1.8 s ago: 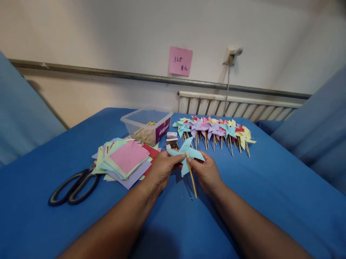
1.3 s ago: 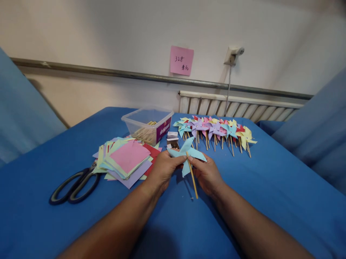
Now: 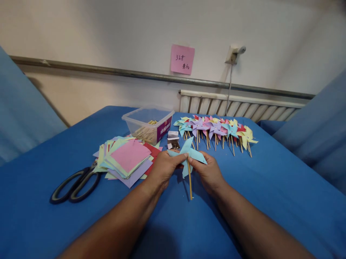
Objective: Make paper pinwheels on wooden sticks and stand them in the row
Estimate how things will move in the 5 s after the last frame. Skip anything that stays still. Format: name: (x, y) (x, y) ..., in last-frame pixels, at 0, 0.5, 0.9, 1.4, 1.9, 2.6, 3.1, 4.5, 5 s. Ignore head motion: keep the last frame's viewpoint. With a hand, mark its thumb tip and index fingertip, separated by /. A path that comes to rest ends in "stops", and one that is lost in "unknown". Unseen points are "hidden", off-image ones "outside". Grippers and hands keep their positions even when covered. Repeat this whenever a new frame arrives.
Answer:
light blue paper pinwheel on a wooden stick: (188, 155) (188, 153) (183, 149) (182, 147) (185, 147) (187, 149) (186, 149) (193, 157) (197, 152)
left hand: (190, 154)/(185, 157) (189, 152)/(187, 155) (186, 149)/(183, 152) (184, 149)/(182, 151) (187, 151)/(186, 154) (190, 156)/(185, 153) (190, 156)/(186, 153) (197, 162)/(190, 153) (198, 159)/(192, 157)
right hand: (188, 158)/(191, 160) (189, 157)/(189, 153) (186, 159)/(186, 161) (184, 160)/(186, 165) (183, 160)/(180, 163) (182, 164)/(181, 159) (186, 159)/(185, 160) (193, 154)/(193, 156) (200, 148)/(198, 151)

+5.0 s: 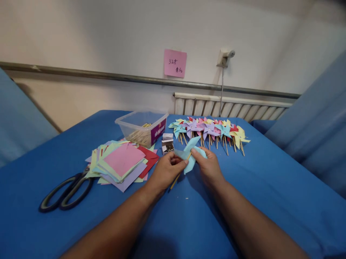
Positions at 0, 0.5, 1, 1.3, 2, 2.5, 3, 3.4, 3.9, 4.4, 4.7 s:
light blue paper pinwheel on a wooden stick: (190, 154) (203, 147) (192, 142) (197, 144) (193, 144) (185, 141) (186, 141) (184, 143) (180, 144) stops
left hand: (190, 160)/(185, 159) (196, 168)/(196, 174) (191, 161)/(187, 166) (194, 165)/(190, 170) (193, 165)/(189, 168) (190, 162)/(186, 164) (191, 162)/(189, 166) (174, 147)/(180, 152) stops
right hand: (192, 150)/(191, 152) (205, 142)/(201, 143) (209, 141)/(203, 143) (198, 146)/(200, 142) (201, 143)/(205, 141) (187, 153)/(191, 153) (185, 155)/(186, 160) (183, 155)/(183, 160) (181, 158)/(182, 162) stops

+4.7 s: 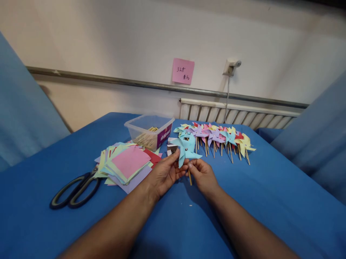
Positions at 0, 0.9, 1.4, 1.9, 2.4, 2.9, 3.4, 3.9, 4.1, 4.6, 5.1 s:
light blue paper pinwheel on a wooden stick: (186, 149) (183, 152) (183, 154) (183, 156) (185, 157) (187, 156) (186, 157) (184, 154) (180, 151) (178, 152) (176, 155)
left hand: (180, 151)/(184, 155) (182, 151)/(180, 155) (182, 153)/(179, 155) (184, 155)/(179, 157) (186, 157)/(181, 159) (189, 158)/(183, 159) (189, 159)/(182, 160) (185, 155)/(180, 157) (181, 153)/(174, 157) (171, 146)/(171, 148) (167, 142)/(170, 145)
right hand: (187, 163)/(187, 167) (184, 165)/(186, 169) (182, 169)/(185, 170) (185, 168)/(191, 157) (189, 163)/(191, 157) (193, 162)/(187, 155) (196, 160)/(191, 157) (198, 158)/(198, 157) (183, 170)/(181, 170) (178, 172)/(177, 177) (175, 175)/(176, 181)

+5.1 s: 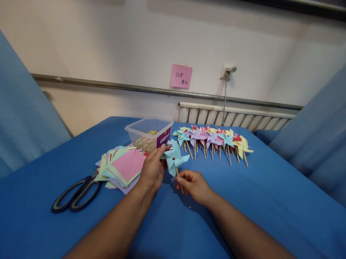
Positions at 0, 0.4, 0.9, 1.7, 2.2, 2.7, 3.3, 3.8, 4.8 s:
light blue paper pinwheel on a wooden stick: (175, 158) (177, 156) (178, 154) (169, 148) (193, 136) (195, 136) (191, 137) stops
pink paper square: (129, 164) (129, 164) (129, 164) (129, 164) (129, 164) (129, 164) (129, 164) (129, 164) (137, 162)
left hand: (166, 146)/(169, 148) (168, 147)/(169, 149) (179, 153)/(177, 157) (174, 149)/(171, 149) (176, 151)/(175, 151) (182, 158)/(180, 158) (184, 163)/(182, 162) (189, 168)/(187, 169) (142, 169)/(138, 162)
right hand: (174, 178)/(175, 183) (176, 175)/(176, 180) (175, 174)/(177, 180) (173, 180)/(177, 181) (193, 159)/(194, 165) (197, 157)/(197, 162) (193, 156)/(194, 160) (192, 156)/(194, 161) (167, 187)/(172, 194)

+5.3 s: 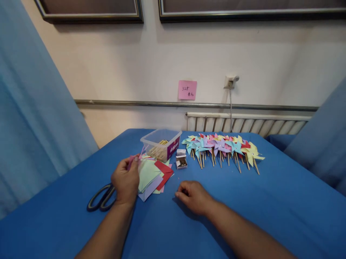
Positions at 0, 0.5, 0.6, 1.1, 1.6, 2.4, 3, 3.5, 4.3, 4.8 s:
pink paper square: (135, 158) (189, 162) (190, 162) (189, 163) (182, 161) (184, 164) (183, 164) (183, 165) (183, 164) (187, 168)
left hand: (140, 158)/(138, 157) (189, 165)/(185, 158) (186, 164)/(184, 161) (182, 158)/(186, 159) (184, 163)/(184, 159) (185, 165)/(186, 163) (186, 167)/(186, 163) (187, 167)/(187, 163) (190, 168)/(188, 163) (190, 170)/(191, 166)
right hand: (177, 193)/(179, 196) (195, 163)/(197, 168) (196, 163)/(197, 167) (200, 162)/(198, 167) (201, 161)/(200, 157) (191, 169)/(192, 173) (187, 174)/(187, 174) (192, 169)/(193, 174) (192, 170)/(193, 174) (197, 163)/(198, 161)

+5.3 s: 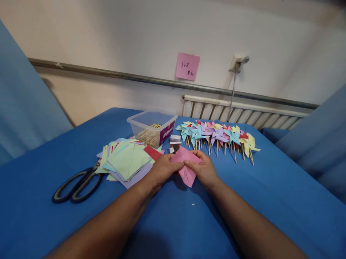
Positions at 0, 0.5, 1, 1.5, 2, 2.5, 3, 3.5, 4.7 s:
pink paper square: (185, 165) (187, 159) (179, 155) (178, 155) (180, 155) (181, 156) (181, 156) (181, 157) (189, 157)
left hand: (186, 165)/(186, 162) (187, 160)/(186, 162) (178, 157)/(179, 151) (179, 157)/(180, 154) (184, 159)/(181, 160) (185, 160)/(182, 162) (186, 160)/(184, 160) (185, 162)/(185, 161) (188, 160)/(188, 158)
right hand: (185, 161)/(188, 156) (189, 155)/(194, 152) (190, 165)/(189, 148) (184, 163)/(184, 165) (186, 160)/(189, 164) (186, 161)/(189, 166) (186, 161)/(188, 166) (186, 160)/(189, 161) (190, 155)/(192, 153)

